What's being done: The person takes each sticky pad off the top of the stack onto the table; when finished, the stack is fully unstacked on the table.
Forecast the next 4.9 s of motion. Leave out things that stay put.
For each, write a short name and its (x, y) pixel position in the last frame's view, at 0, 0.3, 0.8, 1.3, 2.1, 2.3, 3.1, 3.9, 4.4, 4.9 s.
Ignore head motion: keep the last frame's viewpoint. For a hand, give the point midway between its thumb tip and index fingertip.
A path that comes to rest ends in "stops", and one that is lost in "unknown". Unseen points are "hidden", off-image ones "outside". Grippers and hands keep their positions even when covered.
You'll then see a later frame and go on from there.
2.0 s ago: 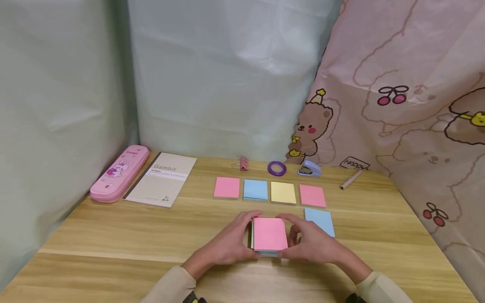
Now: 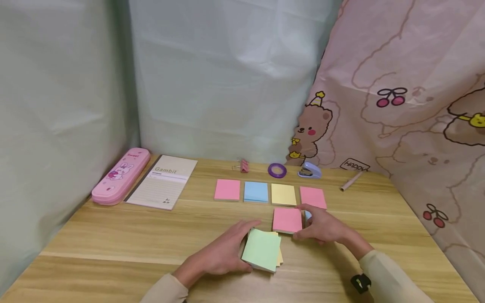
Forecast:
green sticky pad: (261, 249) (261, 251) (260, 251) (261, 252) (261, 249) (261, 249) (258, 247) (251, 217) (255, 217) (257, 218)
left hand: (249, 246) (249, 248) (249, 248) (251, 252) (249, 249) (249, 250) (246, 246) (237, 218) (242, 216) (243, 218)
right hand: (287, 221) (286, 222) (285, 222) (271, 241) (259, 257) stops

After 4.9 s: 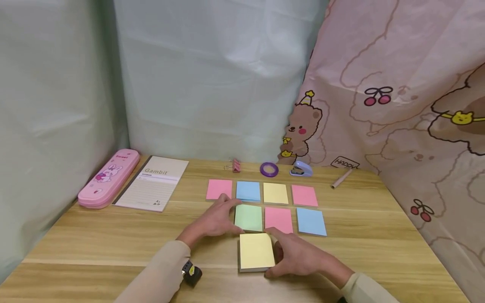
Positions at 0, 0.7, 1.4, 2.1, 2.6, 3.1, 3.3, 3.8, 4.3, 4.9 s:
yellow sticky pad: (256, 251) (256, 251) (256, 251) (256, 251) (257, 250) (256, 249) (252, 248) (225, 217) (214, 217) (216, 216)
left hand: (235, 218) (232, 219) (238, 242) (241, 256) (240, 257) (240, 256) (238, 253) (213, 222) (201, 218) (202, 219)

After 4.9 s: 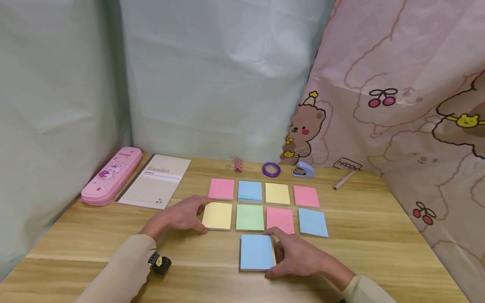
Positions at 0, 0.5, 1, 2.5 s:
blue sticky pad: (257, 252) (257, 252) (257, 252) (224, 249)
left hand: (203, 218) (209, 217) (240, 246) (210, 251)

